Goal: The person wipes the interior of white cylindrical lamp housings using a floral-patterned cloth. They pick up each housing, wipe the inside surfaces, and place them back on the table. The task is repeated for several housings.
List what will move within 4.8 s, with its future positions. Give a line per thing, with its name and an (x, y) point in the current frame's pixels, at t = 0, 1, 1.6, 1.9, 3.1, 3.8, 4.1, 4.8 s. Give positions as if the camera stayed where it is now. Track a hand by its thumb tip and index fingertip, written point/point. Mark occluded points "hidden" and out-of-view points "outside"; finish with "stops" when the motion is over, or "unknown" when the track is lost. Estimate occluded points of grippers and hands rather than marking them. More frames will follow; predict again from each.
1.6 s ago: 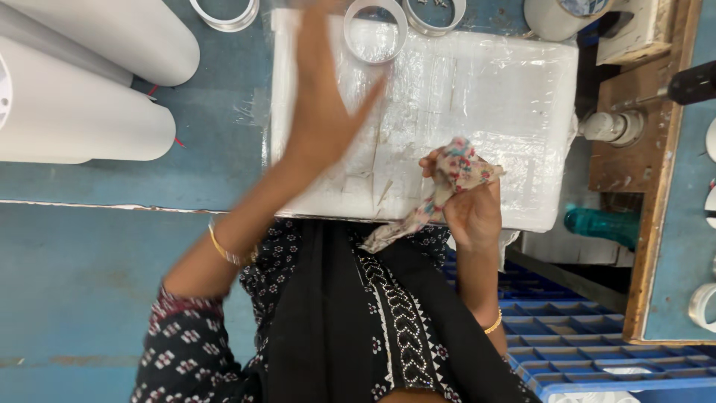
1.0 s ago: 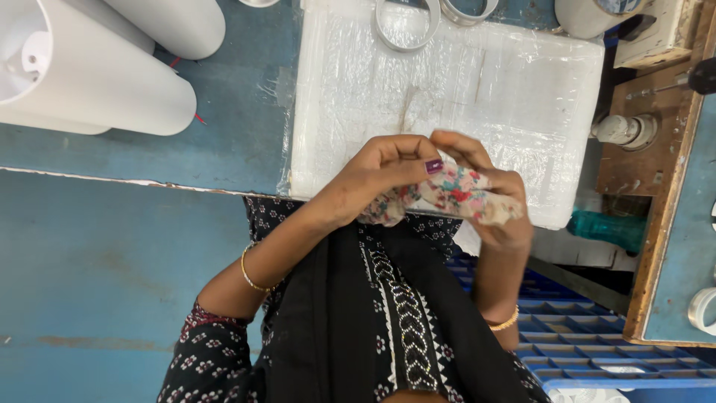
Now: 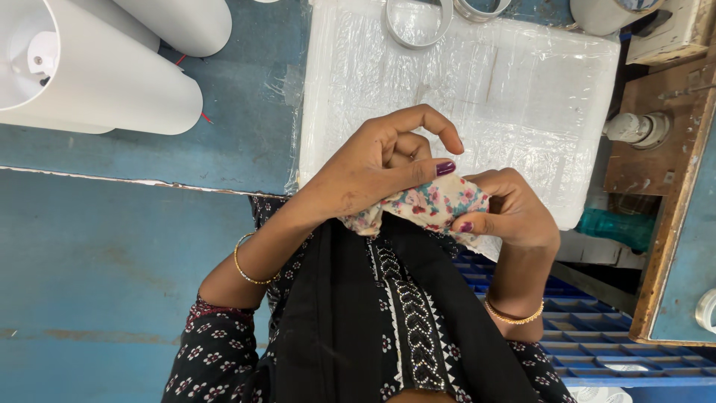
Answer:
floral cloth: (431, 204) (432, 219) (443, 183) (485, 192) (586, 214) (497, 183) (496, 179) (480, 160)
white cylindrical lamp housing: (95, 67) (95, 67) (95, 67) (69, 41) (469, 188) (470, 182) (472, 176) (459, 162)
left hand: (441, 171)/(453, 153) (431, 189)/(449, 194) (197, 104)/(67, 111) (178, 38)/(3, 90) (467, 209)/(437, 161) (475, 220)/(455, 158) (476, 214)/(453, 146) (470, 205)/(438, 122)
right hand: (461, 229)/(452, 216) (471, 207)/(446, 196) (526, 143)/(504, 139) (540, 138)/(533, 140) (560, 202)/(570, 193) (491, 212)/(511, 206) (484, 212)/(510, 215) (462, 244)/(492, 187)

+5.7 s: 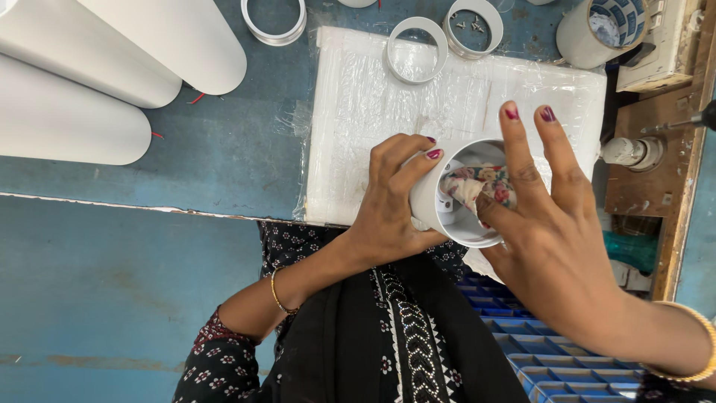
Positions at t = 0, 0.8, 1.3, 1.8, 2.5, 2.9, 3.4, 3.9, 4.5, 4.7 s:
floral cloth: (479, 187) (477, 186) (469, 165) (462, 193) (463, 186) (458, 181) (458, 173) (476, 184) (479, 188) (480, 193)
white cylindrical lamp housing: (459, 190) (465, 184) (460, 158) (442, 188) (449, 180) (446, 179) (444, 185) (453, 185) (463, 193) (460, 196)
left hand: (460, 226)/(433, 157) (444, 225)/(455, 131) (469, 203)/(420, 128) (390, 230)/(463, 126) (454, 231)/(430, 133) (439, 235)/(446, 122) (421, 224)/(452, 121) (428, 228)/(463, 129) (446, 234)/(479, 135) (442, 239)/(473, 144)
right hand: (495, 237)/(478, 204) (491, 230)/(475, 195) (451, 218)/(466, 177) (447, 256)/(465, 213) (423, 240)/(450, 198) (439, 236)/(444, 189) (494, 222)/(475, 207) (504, 223)/(457, 195) (509, 219)/(474, 201) (504, 227)/(468, 203)

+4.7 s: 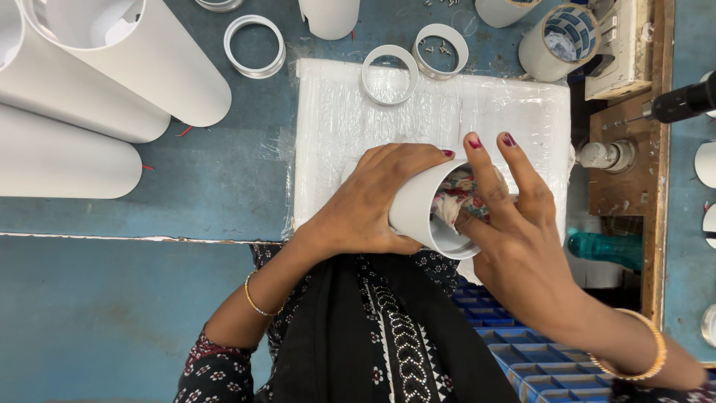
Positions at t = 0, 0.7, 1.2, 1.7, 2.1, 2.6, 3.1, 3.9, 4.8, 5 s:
floral cloth: (459, 201) (460, 207) (459, 216) (467, 211) (475, 210) (479, 222) (488, 220) (482, 211) (532, 223) (546, 238)
white cylindrical lamp housing: (439, 206) (440, 214) (437, 221) (439, 216) (440, 211) (442, 218) (448, 217) (447, 211) (436, 206) (436, 211)
left hand: (426, 248)/(445, 156) (428, 253)/(444, 166) (422, 253)/(443, 166) (427, 253)/(446, 166) (438, 250)/(453, 161) (444, 258)/(463, 170) (445, 259)/(464, 178) (440, 254)/(455, 165) (420, 247)/(434, 157) (423, 249)/(435, 165)
right hand: (484, 232)/(448, 212) (458, 247)/(444, 221) (480, 241)/(450, 225) (480, 253)/(446, 223) (476, 255)/(447, 224) (498, 248)/(474, 236) (501, 261)/(470, 236) (497, 256)/(462, 230) (535, 217)/(529, 179) (567, 219)/(539, 189)

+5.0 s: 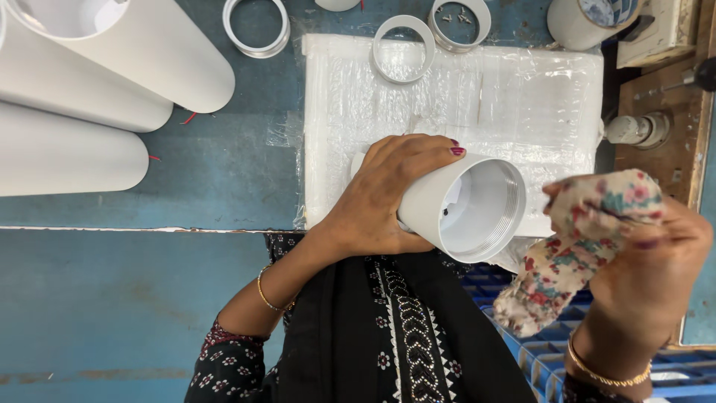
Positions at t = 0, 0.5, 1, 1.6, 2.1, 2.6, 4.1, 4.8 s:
floral cloth: (576, 237) (522, 208) (475, 201) (478, 204) (476, 215) (468, 220) (430, 216) (443, 214)
white cylindrical lamp housing: (454, 204) (456, 208) (451, 204) (448, 205) (450, 213) (445, 208) (435, 203) (432, 197)
left hand: (440, 240)/(455, 156) (445, 247)/(457, 162) (449, 239)/(464, 154) (455, 244)/(464, 159) (454, 247)/(471, 171) (450, 248)/(463, 174) (437, 244)/(425, 161) (429, 241)/(416, 156)
right hand: (602, 219)/(570, 183) (502, 215)/(514, 204) (496, 235)/(466, 201) (495, 248)/(460, 205) (483, 256)/(466, 230) (480, 254)/(453, 231) (418, 292)/(430, 226) (462, 263)/(461, 212)

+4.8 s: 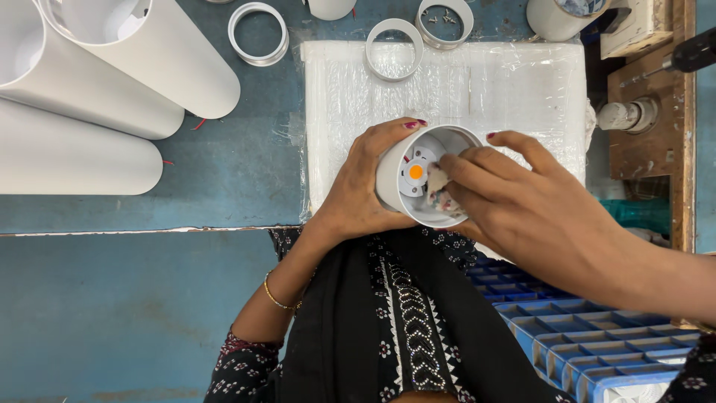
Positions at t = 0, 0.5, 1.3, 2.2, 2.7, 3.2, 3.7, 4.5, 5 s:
floral cloth: (441, 188) (438, 195) (423, 193) (423, 198) (424, 197) (427, 193) (431, 194) (556, 186) (488, 168)
white cylindrical lamp housing: (430, 176) (427, 172) (357, 95) hidden hidden outside outside hidden hidden
white cylindrical lamp housing: (150, 47) (150, 47) (150, 47) (150, 47) (150, 47) (150, 47) (172, 30) (455, 148) (467, 162)
left hand: (430, 218)/(410, 131) (428, 216)/(406, 126) (382, 140)/(309, 41) unknown
right hand: (462, 233)/(457, 185) (435, 251)/(438, 204) (441, 135)/(434, 122) (428, 143)/(417, 138) (429, 141)/(419, 136) (439, 133)/(431, 121) (443, 136)/(432, 120) (578, 163)/(568, 147) (483, 195)/(489, 168)

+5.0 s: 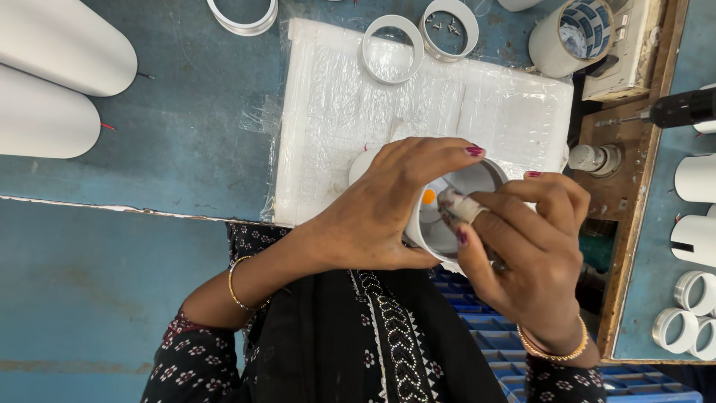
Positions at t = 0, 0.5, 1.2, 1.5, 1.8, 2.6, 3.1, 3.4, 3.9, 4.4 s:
floral cloth: (463, 208) (458, 223) (468, 231) (464, 233) (470, 222) (466, 233) (450, 239) (459, 224) (433, 187) (424, 204)
white cylindrical lamp housing: (443, 201) (447, 212) (451, 225) (451, 226) (451, 218) (441, 214) (437, 223) (446, 217) (426, 185) (415, 201)
left hand: (450, 264)/(462, 159) (477, 289)/(489, 181) (460, 299)/(529, 196) (452, 290)/(524, 195) (450, 283)/(502, 181) (470, 275)/(467, 201) (380, 268)/(481, 144) (422, 256)/(478, 169) (438, 212)/(402, 132) (390, 263)/(438, 131)
right hand: (453, 235)/(464, 208) (424, 285)/(460, 218) (467, 295)/(490, 247) (488, 280)/(488, 233) (465, 283)/(488, 233) (428, 274)/(463, 228) (413, 280)/(447, 241) (430, 278)/(461, 225) (396, 242)/(426, 182) (409, 255)/(421, 204)

